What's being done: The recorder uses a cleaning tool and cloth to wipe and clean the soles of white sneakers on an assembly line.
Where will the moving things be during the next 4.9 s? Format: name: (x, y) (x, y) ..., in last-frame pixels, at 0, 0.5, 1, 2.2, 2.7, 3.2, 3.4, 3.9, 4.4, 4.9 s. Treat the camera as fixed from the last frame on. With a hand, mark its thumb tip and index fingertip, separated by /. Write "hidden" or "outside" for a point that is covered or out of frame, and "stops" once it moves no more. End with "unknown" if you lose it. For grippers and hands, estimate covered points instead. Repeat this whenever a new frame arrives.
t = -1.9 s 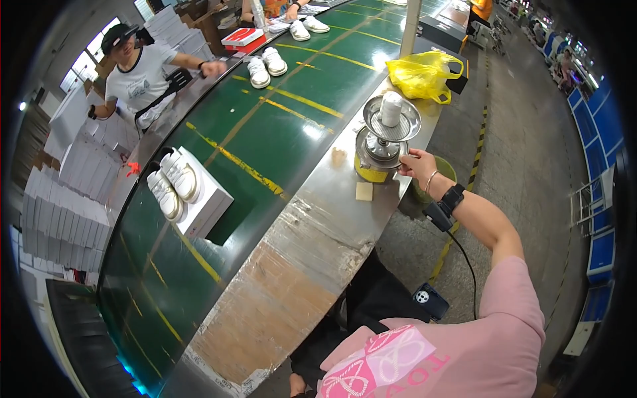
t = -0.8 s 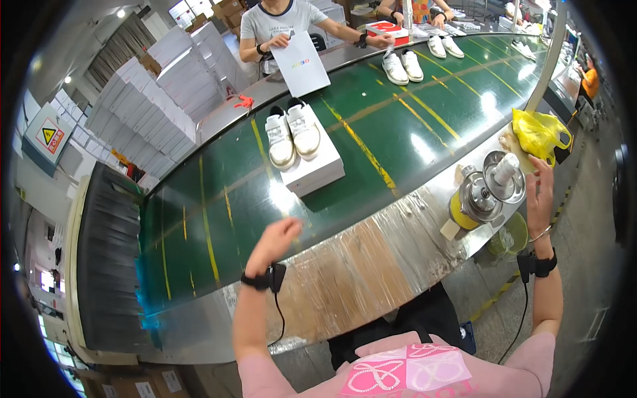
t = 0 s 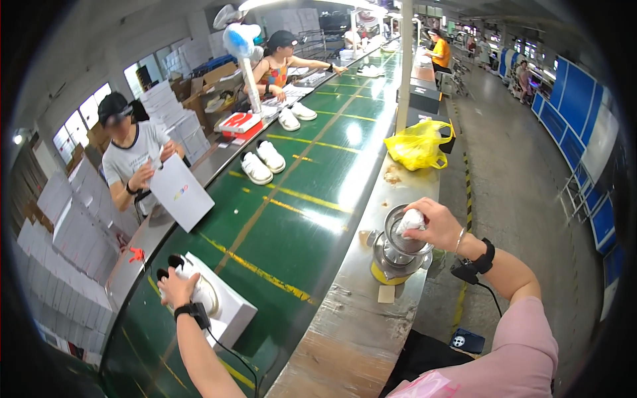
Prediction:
rolled white cleaning cloth: (411, 222) (373, 223) (357, 220) (400, 217) (347, 371) (351, 382) (350, 373) (344, 367) (378, 360) outside
pair of white and gold sneakers: (191, 288) (233, 346) (316, 390) outside outside outside outside stops
left hand: (198, 281)/(172, 270) (244, 383)/(232, 369) outside outside outside outside outside outside outside outside
right hand: (407, 233)/(408, 209) (388, 236)/(390, 213) (382, 236)/(382, 213) (401, 252)/(404, 231) (348, 387)/(340, 375) outside/(339, 388) (348, 393)/(339, 378) (342, 388)/(335, 372) (371, 380)/(369, 365) outside

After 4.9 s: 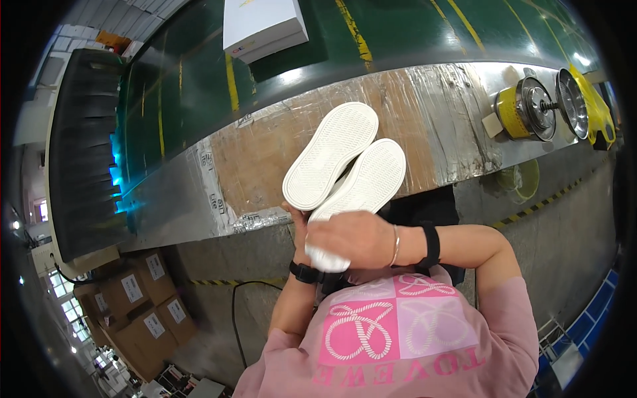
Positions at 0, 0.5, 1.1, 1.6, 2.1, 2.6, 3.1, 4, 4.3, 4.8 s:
rolled white cleaning cloth: (327, 258) (327, 263) (347, 188) (378, 204) (337, 185) (390, 105) (382, 93) (340, 90) (293, 171) (360, 146)
left hand: (284, 203)/(319, 187) (290, 202)/(324, 180) (286, 196)/(320, 175) (286, 196)/(317, 179) (281, 200)/(306, 184) (284, 200)/(308, 186) (284, 201)/(309, 186) (289, 198)/(315, 184) (290, 198)/(317, 184) (289, 193)/(326, 177)
right hand: (329, 255)/(315, 234) (333, 257)/(315, 245) (339, 199)/(339, 173) (367, 212)/(369, 185) (338, 182)/(343, 152) (375, 112)/(390, 97) (372, 98)/(386, 84) (331, 105)/(340, 84) (293, 187)/(287, 159) (351, 168)/(347, 141)

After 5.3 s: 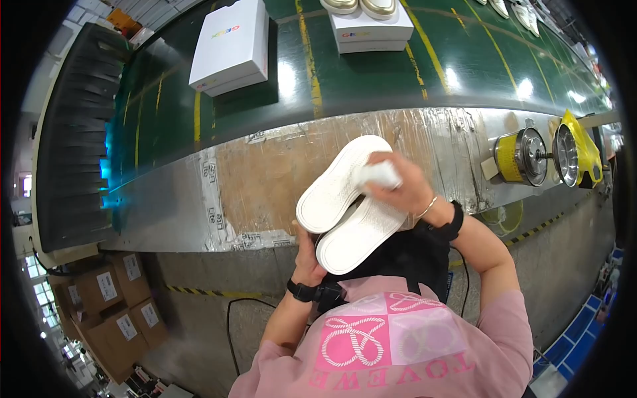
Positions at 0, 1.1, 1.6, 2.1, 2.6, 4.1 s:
rolled white cleaning cloth: (377, 175) (560, 147) (564, 151) (396, 171) (352, 177) (311, 211)
left hand: (295, 220)/(324, 206) (291, 219)/(315, 206) (288, 220)/(313, 208) (291, 219)/(317, 208) (293, 221)/(317, 211) (290, 224)/(313, 213)
right hand: (368, 191)/(373, 165) (555, 140)/(566, 137) (557, 141)/(568, 138) (385, 180)/(394, 154) (344, 189)/(349, 164) (316, 204)/(312, 182)

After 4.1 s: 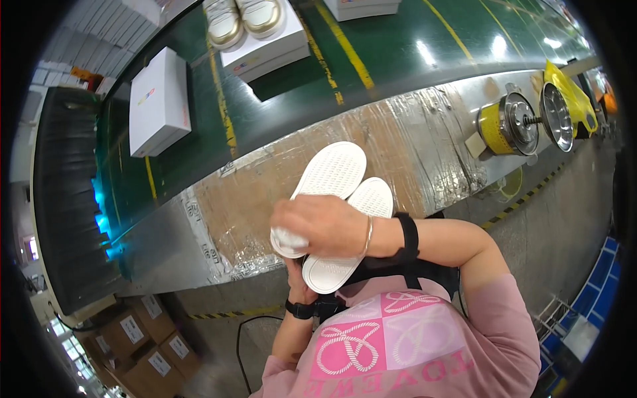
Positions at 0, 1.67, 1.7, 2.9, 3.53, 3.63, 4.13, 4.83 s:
rolled white cleaning cloth: (290, 238) (364, 115) (370, 115) (368, 166) (368, 162) (368, 158) (433, 138) (549, 100)
pair of white and gold sneakers: (333, 214) (325, 204) (311, 201) (122, 119) stops
pair of white and gold sneakers: (242, 19) (242, 19) (242, 19) (242, 19) (214, 18) (211, 17) (282, 197) (291, 191)
left hand: (280, 245)/(302, 228) (268, 237)/(293, 213) (256, 239)/(277, 213) (163, 22)/(149, 24) (239, 8)/(218, 4) (241, 20)/(216, 12) (275, 238)/(290, 230) (352, 223)/(328, 208)
right hand: (294, 229)/(283, 209) (347, 124)/(353, 106) (356, 123)/(362, 108) (362, 170)/(368, 154) (363, 164)/(368, 150) (363, 160)/(369, 146) (429, 139)/(434, 125) (548, 98)/(556, 91)

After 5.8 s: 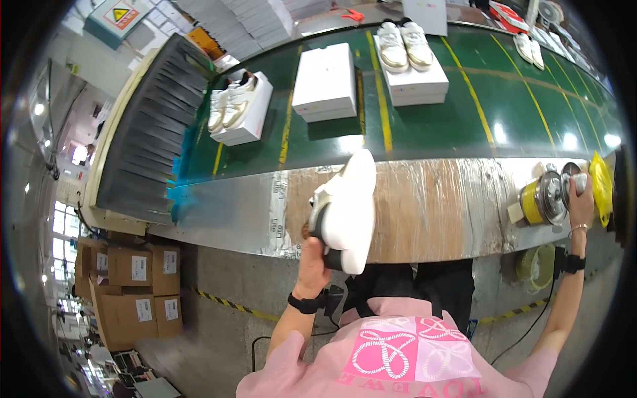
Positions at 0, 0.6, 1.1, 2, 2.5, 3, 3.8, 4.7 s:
rolled white cleaning cloth: (578, 183) (422, 209) (409, 206) (417, 240) (353, 261) (364, 246) (407, 181) (365, 233)
pair of white and gold sneakers: (344, 211) (361, 239) (360, 238) (358, 237) (368, 233) (374, 232) stops
left hand: (308, 239)/(328, 219) (309, 251)/(334, 240) unknown
right hand: (576, 179)/(586, 173) (415, 213)/(423, 200) (399, 210)/(408, 199) (407, 243)/(418, 229) (349, 267)/(349, 250) (357, 251)/(360, 233) (398, 184)/(407, 173) (358, 243)/(356, 222)

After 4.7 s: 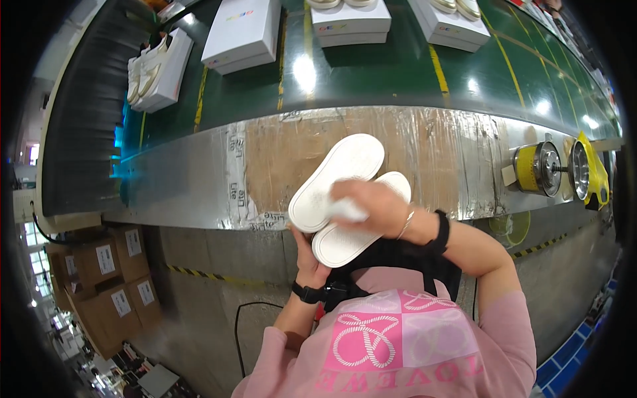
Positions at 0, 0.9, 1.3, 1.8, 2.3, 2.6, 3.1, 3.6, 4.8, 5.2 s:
rolled white cleaning cloth: (345, 210) (386, 125) (359, 182) (371, 159) (399, 144) (527, 156) (580, 174) (576, 167) (410, 170) (425, 175)
pair of white and gold sneakers: (348, 199) (349, 206) (344, 206) (348, 203) (347, 202) (347, 198) (338, 198) (332, 198) (334, 202) (338, 202)
left hand: (290, 223)/(316, 205) (288, 227)/(313, 211) (288, 228)/(312, 215) (288, 224)/(316, 210) (288, 221)/(313, 207) (286, 217)/(312, 202) (281, 218)/(301, 203) (279, 218)/(300, 204) (288, 227)/(308, 212) (291, 220)/(309, 207)
right hand: (337, 222)/(333, 196) (373, 129)/(385, 118) (347, 189)/(356, 167) (358, 168)/(367, 148) (390, 152)/(399, 135) (518, 150)/(529, 140) (576, 167)/(585, 167) (570, 162)/(579, 157) (401, 178)/(407, 162) (411, 188)/(419, 172)

